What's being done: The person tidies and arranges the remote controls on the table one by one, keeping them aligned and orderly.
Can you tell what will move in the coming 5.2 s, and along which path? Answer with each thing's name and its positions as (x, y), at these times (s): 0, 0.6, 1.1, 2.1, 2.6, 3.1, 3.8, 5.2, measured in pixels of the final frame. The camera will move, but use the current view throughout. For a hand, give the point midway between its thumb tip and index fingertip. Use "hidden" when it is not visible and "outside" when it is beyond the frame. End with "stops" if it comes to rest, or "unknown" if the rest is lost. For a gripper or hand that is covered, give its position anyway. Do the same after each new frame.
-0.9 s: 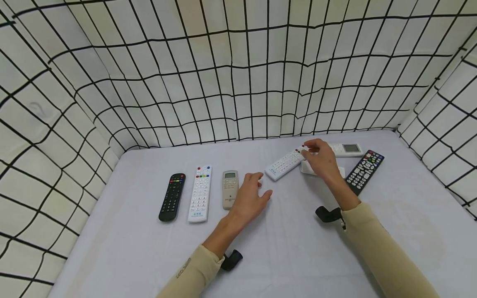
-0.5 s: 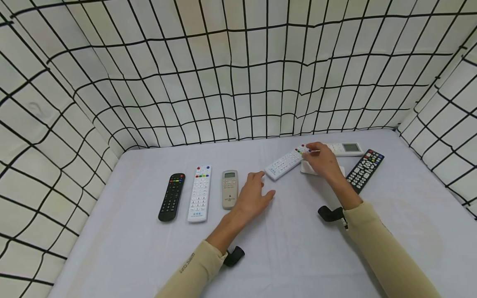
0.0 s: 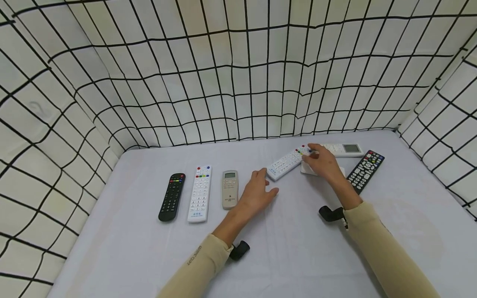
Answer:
white remote with colored buttons: (288, 163) (287, 163) (287, 163) (287, 166) (287, 167) (285, 170) (282, 172) (272, 180)
left hand: (262, 178) (262, 177) (262, 177) (265, 180) (267, 182) (269, 186) (269, 189) (261, 196)
right hand: (297, 150) (296, 151) (299, 149) (296, 150) (295, 148) (291, 147) (282, 149) (269, 154)

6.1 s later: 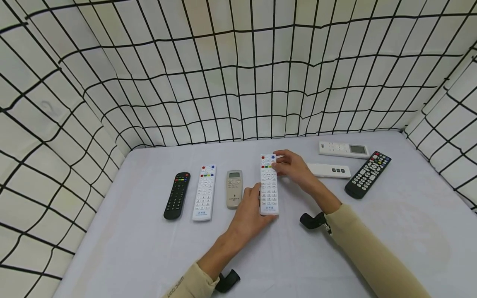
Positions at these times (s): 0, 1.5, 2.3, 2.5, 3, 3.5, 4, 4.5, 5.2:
left hand: (259, 199) (256, 201) (257, 201) (258, 199) (264, 190) (278, 189) (287, 189) (292, 188) (298, 185)
right hand: (264, 159) (257, 166) (259, 166) (259, 166) (271, 163) (291, 160) (306, 159) (317, 159) (324, 169)

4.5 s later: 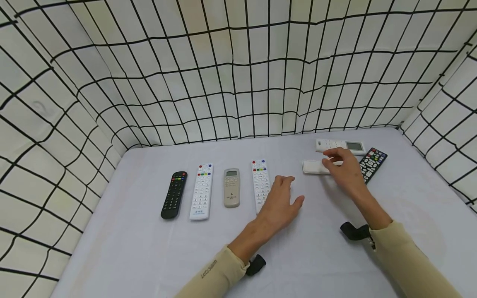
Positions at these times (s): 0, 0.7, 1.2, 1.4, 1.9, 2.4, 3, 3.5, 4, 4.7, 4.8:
small white three-button remote: (323, 168) (325, 168) (325, 167) (325, 167) (325, 168) (324, 170) (325, 171) (324, 169) (320, 172) (315, 176) (313, 177)
left hand: (289, 186) (295, 183) (298, 177) (300, 175) (301, 174) (302, 177) (299, 172) (300, 177) (306, 178) (300, 187) (299, 188)
right hand: (313, 157) (321, 166) (326, 168) (327, 167) (328, 166) (329, 164) (328, 160) (326, 158) (317, 156) (308, 160) (307, 161)

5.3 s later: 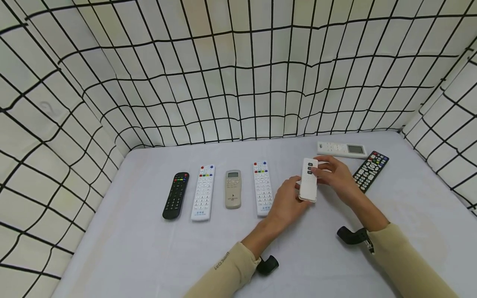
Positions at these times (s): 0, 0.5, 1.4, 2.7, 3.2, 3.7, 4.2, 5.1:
small white three-button remote: (309, 180) (304, 180) (297, 183) stops
left hand: (295, 189) (293, 191) (286, 192) (285, 193) (284, 193) (286, 190) (296, 186) (316, 190)
right hand: (303, 163) (298, 165) (288, 169) (287, 171) (287, 172) (288, 170) (304, 163) (331, 155)

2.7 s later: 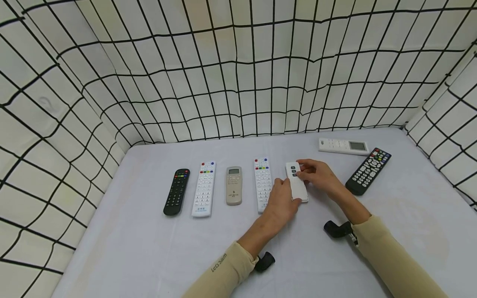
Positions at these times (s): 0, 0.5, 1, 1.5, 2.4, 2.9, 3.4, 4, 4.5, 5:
left hand: (286, 190) (285, 190) (287, 187) (297, 183) (317, 187) (323, 186) (330, 185) (334, 185) stops
right hand: (288, 168) (288, 169) (289, 167) (305, 160) (333, 152) (350, 149) (362, 151) (374, 155) stops

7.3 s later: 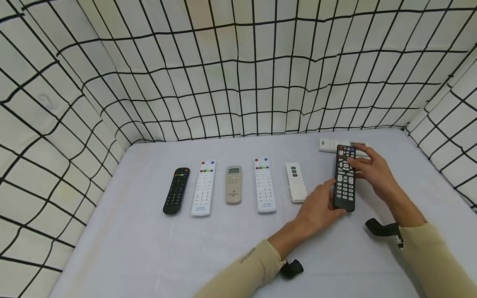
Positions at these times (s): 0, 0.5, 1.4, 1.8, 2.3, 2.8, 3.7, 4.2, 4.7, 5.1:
large black remote with white buttons: (345, 177) (340, 177) (332, 179) (330, 181) stops
left hand: (329, 195) (327, 196) (323, 198) (323, 198) (319, 199) (319, 201) (318, 200) (315, 181) (312, 163) (309, 153)
right hand: (340, 152) (333, 151) (322, 153) (318, 155) (315, 156) (315, 158) (317, 160) (328, 156) (344, 149) (352, 149)

